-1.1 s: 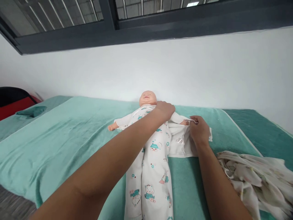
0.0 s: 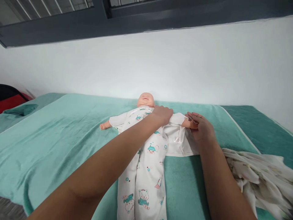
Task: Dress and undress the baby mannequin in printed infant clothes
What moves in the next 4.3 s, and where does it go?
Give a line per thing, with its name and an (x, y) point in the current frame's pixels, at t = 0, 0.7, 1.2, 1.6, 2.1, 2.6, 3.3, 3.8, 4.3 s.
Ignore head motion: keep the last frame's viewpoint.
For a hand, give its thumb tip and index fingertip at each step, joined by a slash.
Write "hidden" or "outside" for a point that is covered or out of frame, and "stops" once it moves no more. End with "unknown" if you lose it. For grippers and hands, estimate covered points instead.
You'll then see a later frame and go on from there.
white printed baby pants: (144, 164) (144, 164) (145, 160) (145, 164) (144, 173) (145, 176) (146, 173) (145, 183) (146, 188)
left hand: (164, 119)/(168, 115) (175, 119)/(176, 116) (138, 114)/(139, 111) (141, 116)/(139, 118) (130, 129)/(129, 133) (127, 146)/(122, 148) (130, 160)/(123, 158) (131, 178)/(124, 176) outside/(133, 182)
right hand: (190, 116)/(193, 113) (185, 115)/(181, 113) (155, 120)/(155, 113) (152, 123)/(157, 121) (159, 128)/(168, 137) (160, 150)/(167, 152) (155, 161)/(161, 161) (150, 181)/(157, 177) outside/(154, 187)

